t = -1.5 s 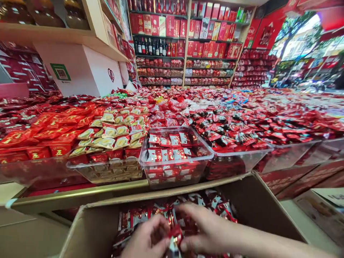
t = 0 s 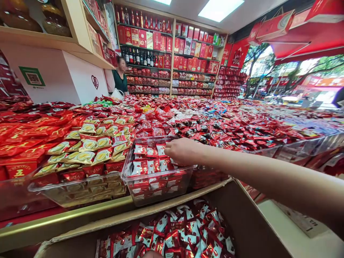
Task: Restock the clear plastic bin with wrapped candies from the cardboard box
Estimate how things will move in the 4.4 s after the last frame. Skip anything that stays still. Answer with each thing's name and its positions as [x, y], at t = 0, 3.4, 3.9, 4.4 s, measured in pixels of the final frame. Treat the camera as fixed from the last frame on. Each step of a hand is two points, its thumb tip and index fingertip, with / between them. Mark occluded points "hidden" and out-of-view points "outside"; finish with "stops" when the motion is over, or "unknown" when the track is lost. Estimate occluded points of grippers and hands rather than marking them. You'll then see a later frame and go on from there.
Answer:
right hand: [173, 155]/[172, 157] [181, 163]/[174, 162] [180, 165]/[174, 160] [175, 172]/[173, 171]

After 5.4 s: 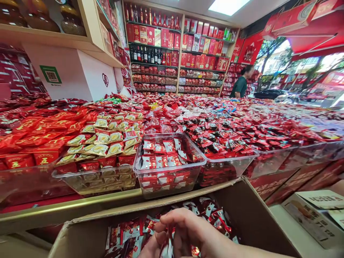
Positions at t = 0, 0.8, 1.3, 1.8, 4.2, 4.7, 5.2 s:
small stack of red and white wrapped candies: [168, 244] [164, 147] [163, 146] hidden hidden hidden hidden
right hand: outside/[160, 223] [163, 153]/[161, 151] [165, 151]/[167, 151] [178, 242]/[174, 242] [161, 143]/[159, 143] [158, 145]/[157, 144] outside

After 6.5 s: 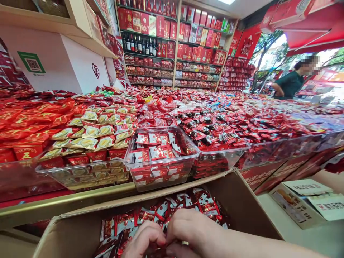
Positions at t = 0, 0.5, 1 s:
right hand: outside/[169, 253] [166, 131]/[163, 133] [169, 137]/[169, 138]

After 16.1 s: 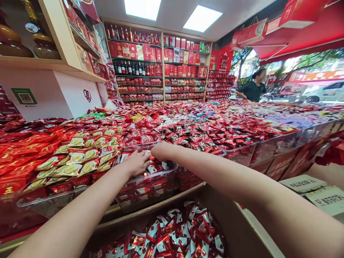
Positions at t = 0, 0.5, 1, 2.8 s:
left hand: [151, 163]/[151, 155] [146, 157]/[151, 149] outside outside
right hand: [156, 154]/[155, 156] outside [148, 184]/[144, 190] [151, 169]/[151, 167]

